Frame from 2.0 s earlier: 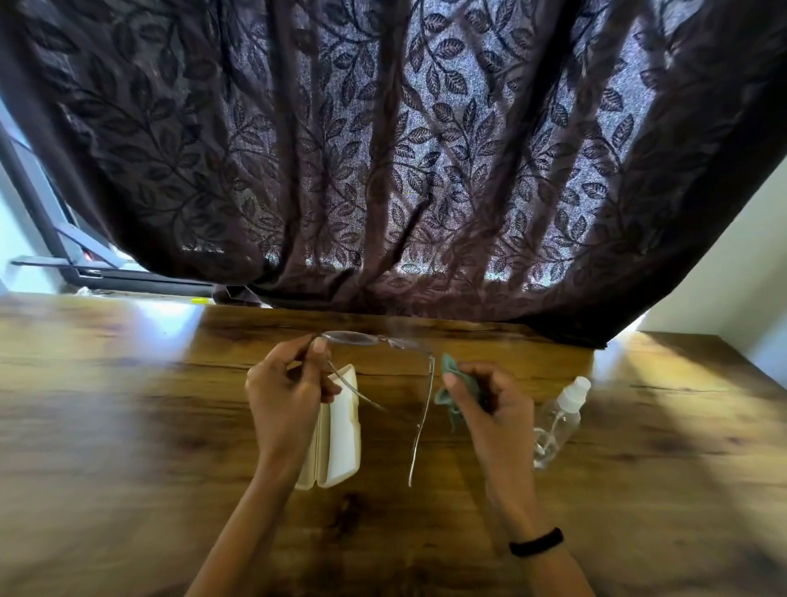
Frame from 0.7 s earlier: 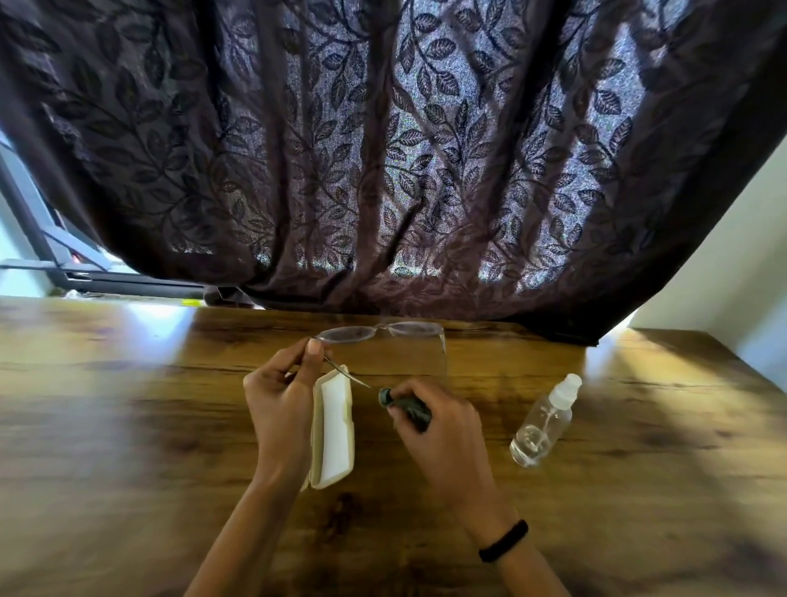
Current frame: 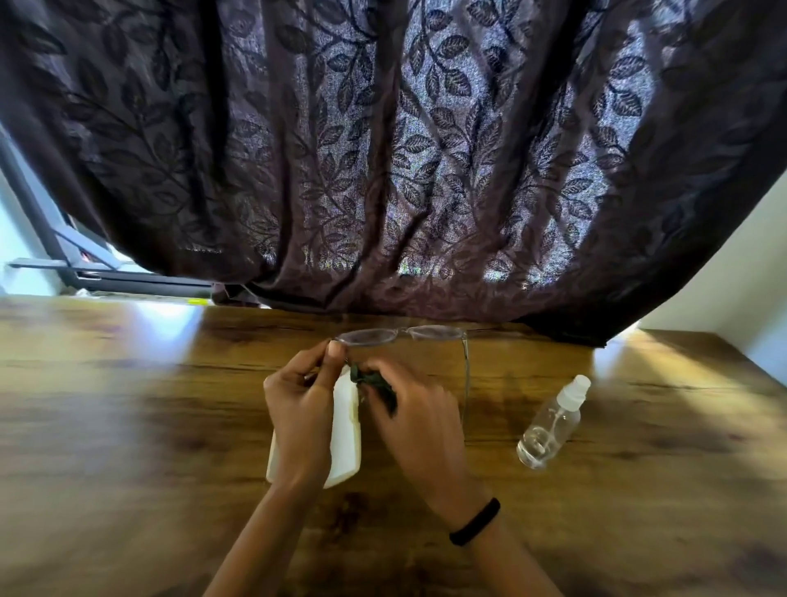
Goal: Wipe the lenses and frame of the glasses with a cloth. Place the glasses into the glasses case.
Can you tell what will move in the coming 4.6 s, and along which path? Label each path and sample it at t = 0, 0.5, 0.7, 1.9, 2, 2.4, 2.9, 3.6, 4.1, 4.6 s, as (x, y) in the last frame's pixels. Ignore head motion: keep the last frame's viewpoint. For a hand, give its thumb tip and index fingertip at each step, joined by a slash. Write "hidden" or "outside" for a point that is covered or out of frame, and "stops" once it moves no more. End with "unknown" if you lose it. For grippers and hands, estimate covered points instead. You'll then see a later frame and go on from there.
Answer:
thin metal-framed glasses: (403, 334) (375, 331) (359, 323) (418, 361) (422, 365) (429, 415) (428, 408) (426, 399) (414, 395) (382, 390)
green cleaning cloth: (376, 388) (426, 424) (468, 406) (467, 425) stops
left hand: (339, 343)/(352, 340) (313, 340)/(322, 335) (297, 336)/(301, 328) (349, 358)/(366, 342) (351, 361)/(372, 346) (381, 392)/(381, 351) (386, 396)/(391, 376) (393, 399)/(384, 320) (374, 388)/(383, 380) (338, 394)/(353, 392)
right hand: (359, 382)/(356, 361) (415, 435)/(411, 404) (456, 401)/(458, 373) (495, 349)/(471, 360) (495, 350)/(474, 360) (471, 371)/(475, 346) (486, 370)/(492, 343) (480, 382)/(475, 350) (456, 393)/(439, 377) (440, 370)/(430, 350)

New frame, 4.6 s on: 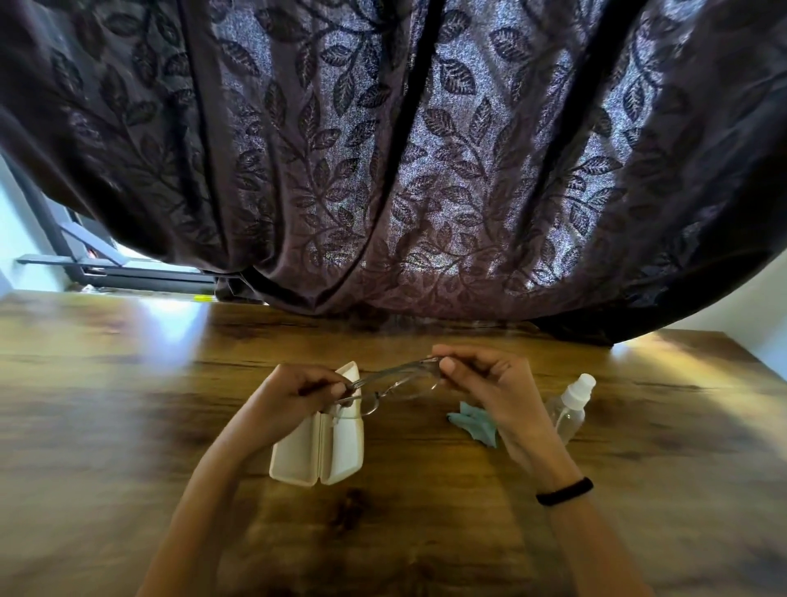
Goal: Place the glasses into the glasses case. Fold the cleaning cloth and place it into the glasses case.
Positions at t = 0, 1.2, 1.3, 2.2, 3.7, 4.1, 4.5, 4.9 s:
thin metal-framed glasses: (385, 388) (331, 411) (332, 412) (332, 425) (351, 418) stops
green cleaning cloth: (476, 423) (476, 423) (476, 423) (476, 423) (456, 431) (454, 452) (444, 425) (473, 416)
left hand: (341, 391)/(356, 389) (313, 389)/(289, 367) (316, 389)/(297, 368) (325, 385)/(316, 371) (411, 399)/(418, 375) (461, 412)/(476, 403) (441, 435)/(448, 421) (440, 415)/(442, 381)
right hand: (443, 368)/(434, 348) (336, 357)/(332, 359) (338, 361)/(334, 362) (342, 377)/(341, 370) (448, 421)/(453, 412) (451, 426)/(442, 415) (464, 405)/(460, 395) (472, 395)/(463, 384)

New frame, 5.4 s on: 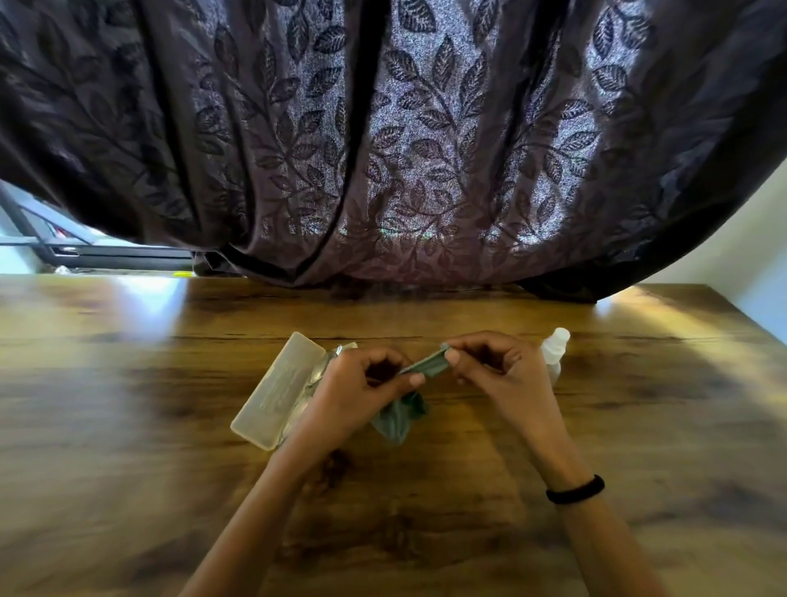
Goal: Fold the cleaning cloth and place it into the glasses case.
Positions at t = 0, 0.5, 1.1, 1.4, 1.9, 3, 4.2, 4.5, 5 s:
green cleaning cloth: (406, 396) (421, 402) (397, 405) (400, 377) (425, 364) (428, 430) (423, 416) (422, 415) (429, 416)
left hand: (424, 376)/(421, 371) (429, 387)/(416, 348) (412, 351)/(415, 351) (377, 323)/(382, 323) (369, 326)/(377, 330) (392, 448)/(396, 447) (380, 388)/(379, 367) (375, 387)/(376, 365) (403, 414)/(414, 395)
right hand: (444, 354)/(442, 342) (429, 356)/(425, 354) (413, 395)/(414, 397) (436, 392)/(432, 390) (484, 340)/(475, 348) (468, 462)/(470, 468) (465, 394)/(463, 393) (465, 386)/(460, 394) (472, 392)/(460, 375)

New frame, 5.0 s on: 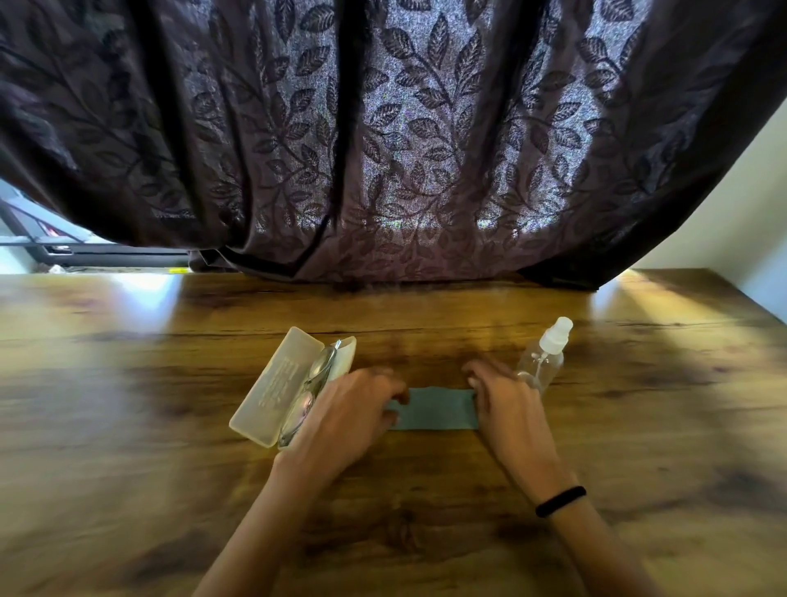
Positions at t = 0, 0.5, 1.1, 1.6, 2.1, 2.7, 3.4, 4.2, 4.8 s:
green cleaning cloth: (430, 409) (425, 408) (420, 392) (432, 394) (423, 397) (389, 398) (401, 399) (305, 359) (326, 384)
translucent cream glasses case: (293, 388) (293, 388) (293, 388) (293, 388) (293, 388) (293, 388) (293, 388) (293, 388) (309, 396)
left hand: (404, 408)/(414, 388) (392, 418)/(397, 405) (377, 368)/(387, 370) (411, 401)/(427, 386) (390, 385)/(408, 372) (356, 365)/(372, 356) (391, 397)/(393, 392) (269, 341)/(281, 356) (290, 362)/(303, 346)
right hand: (473, 384)/(460, 367) (463, 426)/(453, 415) (464, 374)/(456, 379) (463, 386)/(458, 379) (453, 393)/(458, 389) (380, 365)/(383, 370) (405, 386)/(416, 390) (307, 334)/(311, 327) (312, 357)/(313, 354)

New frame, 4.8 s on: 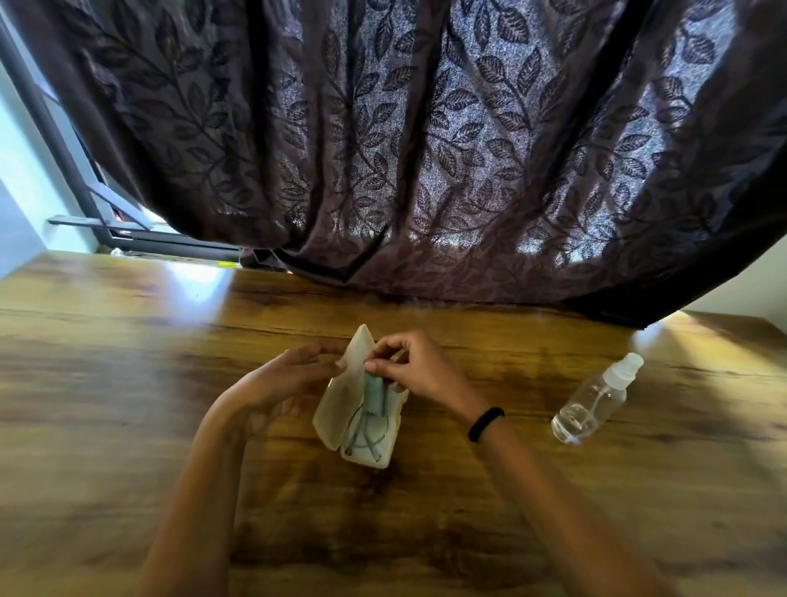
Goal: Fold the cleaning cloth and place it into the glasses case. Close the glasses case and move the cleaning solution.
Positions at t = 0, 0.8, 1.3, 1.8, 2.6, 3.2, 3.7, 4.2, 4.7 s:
translucent cream glasses case: (360, 402) (375, 407) (386, 410) (392, 412) (393, 410) (423, 420) stops
clear spray bottle with white nozzle: (595, 401) (595, 401) (595, 401) (595, 401) (595, 401) (595, 401) (592, 391) (472, 303) (436, 327)
left hand: (347, 367)/(356, 352) (367, 375)/(362, 361) (418, 392)/(369, 354) (427, 406)/(375, 350) (410, 393)/(374, 346) (553, 404)/(543, 358) (584, 398)/(586, 357) (481, 302)/(465, 278) (442, 327)/(424, 302)
right hand: (364, 364)/(364, 361) (404, 377)/(405, 365) (411, 383)/(407, 370) (414, 376)/(406, 376) (409, 374)/(409, 371) (604, 324)/(605, 319) (616, 372)/(613, 365) (492, 303)/(486, 274) (452, 319)/(446, 297)

